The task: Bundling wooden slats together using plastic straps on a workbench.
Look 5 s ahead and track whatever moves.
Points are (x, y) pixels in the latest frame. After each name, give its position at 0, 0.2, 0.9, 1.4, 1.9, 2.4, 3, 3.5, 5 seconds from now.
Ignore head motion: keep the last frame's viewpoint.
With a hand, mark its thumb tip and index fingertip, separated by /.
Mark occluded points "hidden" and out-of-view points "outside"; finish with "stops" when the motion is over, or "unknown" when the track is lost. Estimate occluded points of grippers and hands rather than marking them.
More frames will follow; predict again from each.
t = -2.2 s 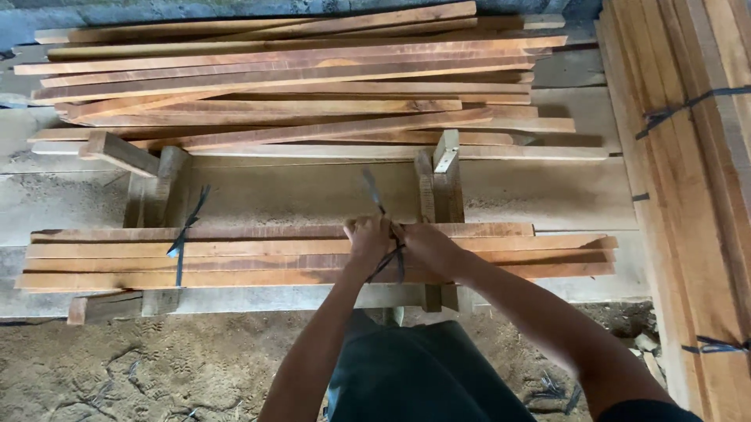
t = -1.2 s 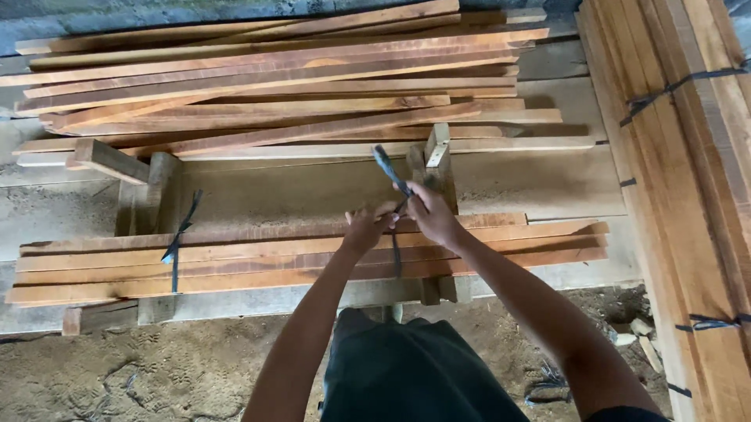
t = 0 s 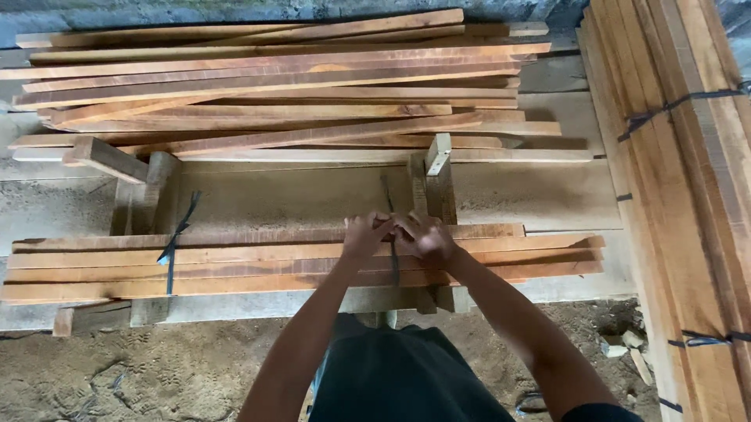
left hand: (402, 216)/(388, 224) (394, 224)/(384, 223) (387, 230)/(376, 239) (355, 225)/(341, 226) (400, 234)/(386, 225) (394, 227)/(388, 230) (392, 230)/(390, 243) (384, 237)/(380, 245) (275, 259)/(265, 227)
right hand: (401, 232)/(394, 220) (398, 231)/(391, 221) (393, 236)/(397, 233) (390, 232)/(393, 233) (398, 222)/(401, 227) (395, 222)/(397, 217) (396, 217)/(407, 222) (388, 202)/(397, 203) (372, 247)/(386, 218)

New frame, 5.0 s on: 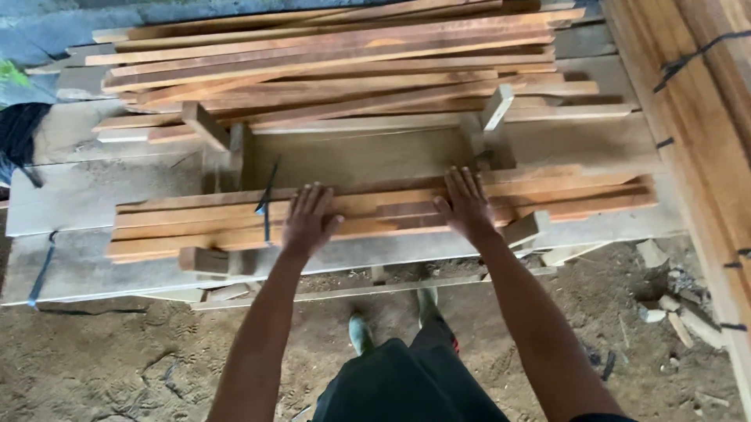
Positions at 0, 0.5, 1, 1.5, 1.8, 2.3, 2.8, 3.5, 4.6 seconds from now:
strapped bundle of wooden slats: (381, 213) (371, 214) (371, 212) (368, 214) (370, 210) (370, 210) (368, 200) (368, 197) (378, 196)
black plastic strap: hidden hidden (468, 176) (458, 210) (453, 229) (451, 232) (476, 190) (476, 187) (463, 194)
left hand: (341, 220)/(331, 189) (290, 226)/(292, 197) (283, 234)/(293, 193) (271, 228)/(288, 195) (269, 217)/(269, 185) (280, 222)/(269, 191) (337, 209)/(319, 186) (337, 209)/(315, 183) (398, 202)/(388, 176)
right hand: (436, 201)/(446, 174) (449, 226)/(447, 189) (456, 219)/(450, 185) (458, 212)/(453, 184) (452, 212)/(461, 173) (439, 214)/(459, 179) (396, 210)/(415, 184) (392, 208)/(414, 181) (482, 195)/(483, 166)

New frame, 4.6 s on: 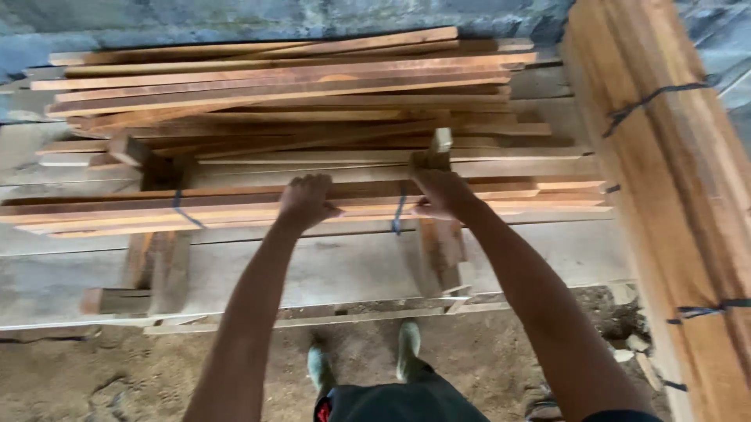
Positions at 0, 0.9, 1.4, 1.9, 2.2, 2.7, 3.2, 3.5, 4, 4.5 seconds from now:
strapped bundle of wooden slats: (311, 204) (322, 209) (321, 207) (317, 209) (316, 210) (312, 208) (332, 210) (330, 210) (312, 213) (306, 214)
black plastic strap: (400, 207) (404, 230) (404, 229) (404, 230) (404, 231) (402, 231) (403, 230) (418, 204) (404, 206) (400, 206)
left hand: (338, 214)/(328, 187) (416, 218)/(409, 189) (415, 217)/(409, 190) (428, 214)/(408, 189) (430, 212)/(405, 189) (420, 215)/(405, 188) (293, 221)/(268, 192) (295, 221)/(269, 188) (290, 223)/(260, 198) (287, 227)/(257, 200)
right hand: (419, 209)/(420, 182) (483, 214)/(488, 189) (481, 216)/(488, 190) (472, 213)/(491, 192) (471, 214)/(491, 192) (473, 215)/(490, 195) (403, 225)/(424, 196) (334, 226)/(357, 194) (332, 222)/(350, 194) (331, 223)/(347, 198)

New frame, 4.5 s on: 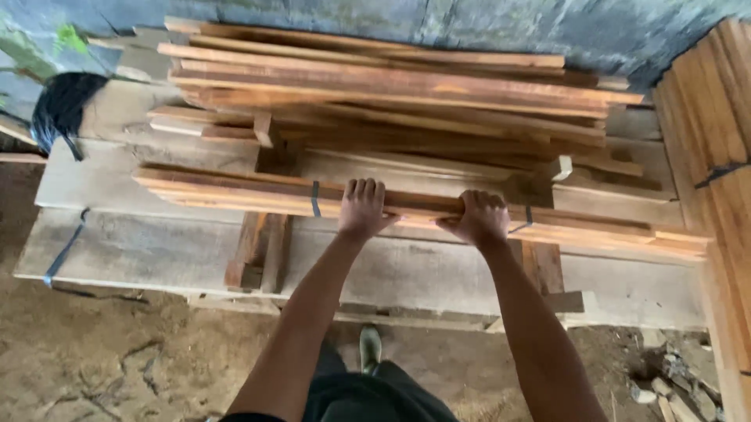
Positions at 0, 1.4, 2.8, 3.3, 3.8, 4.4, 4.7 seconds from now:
strapped bundle of wooden slats: (420, 212) (410, 216) (403, 220) (401, 220) (419, 228) (430, 225) (429, 219)
black plastic strap: (527, 218) (499, 224) (480, 227) (485, 229) (514, 238) (530, 235) (497, 254)
left hand: (397, 222)/(379, 192) (236, 209)/(219, 178) (174, 184)/(186, 178) (176, 180)/(182, 173) (227, 188)/(216, 186) (357, 227)/(345, 197) (354, 223)/(344, 194)
right hand: (439, 224)/(464, 203) (307, 217)/(328, 192) (234, 209)/(264, 187) (235, 210)/(261, 187) (282, 222)/(292, 193) (425, 237)/(432, 210) (473, 235)/(492, 210)

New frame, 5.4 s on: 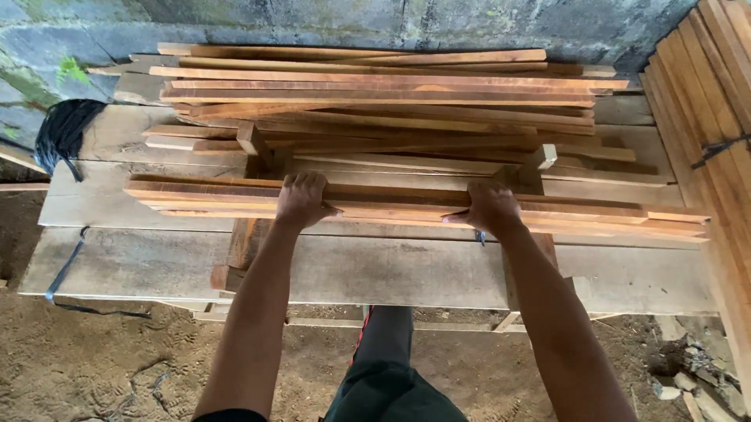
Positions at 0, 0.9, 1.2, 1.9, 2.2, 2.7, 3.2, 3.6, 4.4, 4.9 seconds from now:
strapped bundle of wooden slats: (411, 206) (411, 228) (418, 220) (417, 204) (423, 203) (419, 211) (423, 210) (424, 202) (421, 168) (425, 180)
black plastic strap: (481, 237) (494, 245) (498, 248) (494, 210) (498, 207) hidden hidden hidden (548, 165) (529, 178)
left hand: (336, 215)/(324, 187) (338, 235)/(321, 209) (349, 209)/(331, 190) (346, 197)/(334, 172) (395, 212)/(393, 186) (324, 231)/(344, 190) (320, 233)/(346, 190) (334, 208)/(327, 194) (342, 169)/(345, 141) (349, 190)/(360, 160)
right hand: (447, 223)/(472, 203) (449, 246)/(474, 223) (450, 225)/(470, 201) (407, 209)/(425, 177) (395, 212)/(402, 182) (486, 242)/(482, 199) (488, 236)/(485, 195) (500, 216)/(493, 197) (496, 163)/(498, 142) (466, 196)/(470, 167)

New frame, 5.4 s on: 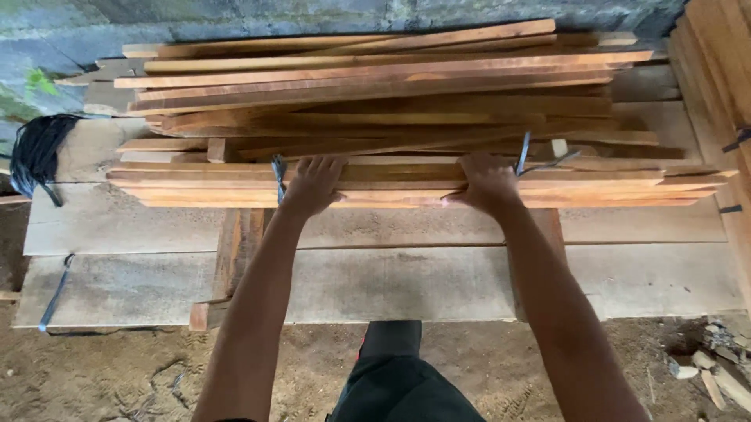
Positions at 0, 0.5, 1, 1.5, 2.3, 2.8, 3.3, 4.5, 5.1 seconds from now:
strapped bundle of wooden slats: (411, 184) (411, 197) (412, 207) (406, 191) (399, 226) (401, 209) (398, 206) (399, 222) (405, 208)
black plastic strap: (520, 168) (522, 195) (515, 213) (516, 186) (517, 206) (488, 194) (490, 197) (493, 213) (491, 198)
left hand: (337, 199)/(340, 164) (335, 213)/(337, 183) (335, 210)/(331, 205) (335, 206)/(334, 175) (338, 243)/(339, 203) (340, 216)/(333, 186) (348, 194)/(339, 173) (341, 182)/(333, 188) (357, 217)/(328, 199)
right hand: (452, 200)/(461, 165) (446, 211)/(461, 186) (454, 211)/(460, 198) (446, 208)/(461, 184) (436, 237)/(453, 204) (437, 215)/(449, 182) (419, 204)/(437, 172) (421, 178)/(438, 202) (422, 192)/(436, 175)

